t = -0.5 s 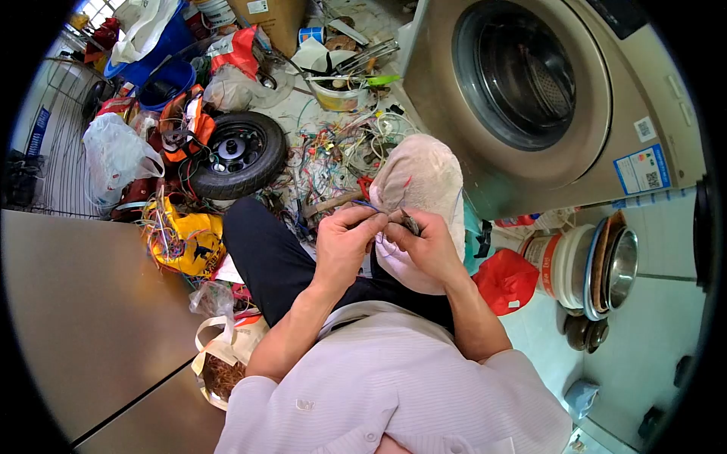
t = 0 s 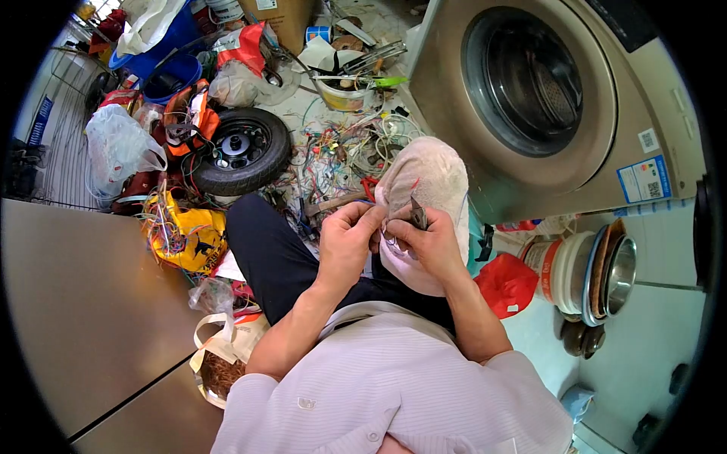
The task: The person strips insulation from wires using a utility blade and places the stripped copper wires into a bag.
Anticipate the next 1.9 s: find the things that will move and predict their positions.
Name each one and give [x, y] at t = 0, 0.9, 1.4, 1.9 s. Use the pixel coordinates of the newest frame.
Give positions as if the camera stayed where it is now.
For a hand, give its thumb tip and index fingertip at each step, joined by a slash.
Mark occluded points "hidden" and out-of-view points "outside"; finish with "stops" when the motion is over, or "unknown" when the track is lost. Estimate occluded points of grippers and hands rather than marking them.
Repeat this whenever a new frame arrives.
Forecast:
right hand: [391, 227]/[390, 225] [395, 223]/[395, 224] [399, 224]/[401, 223] [412, 209]/[410, 214]

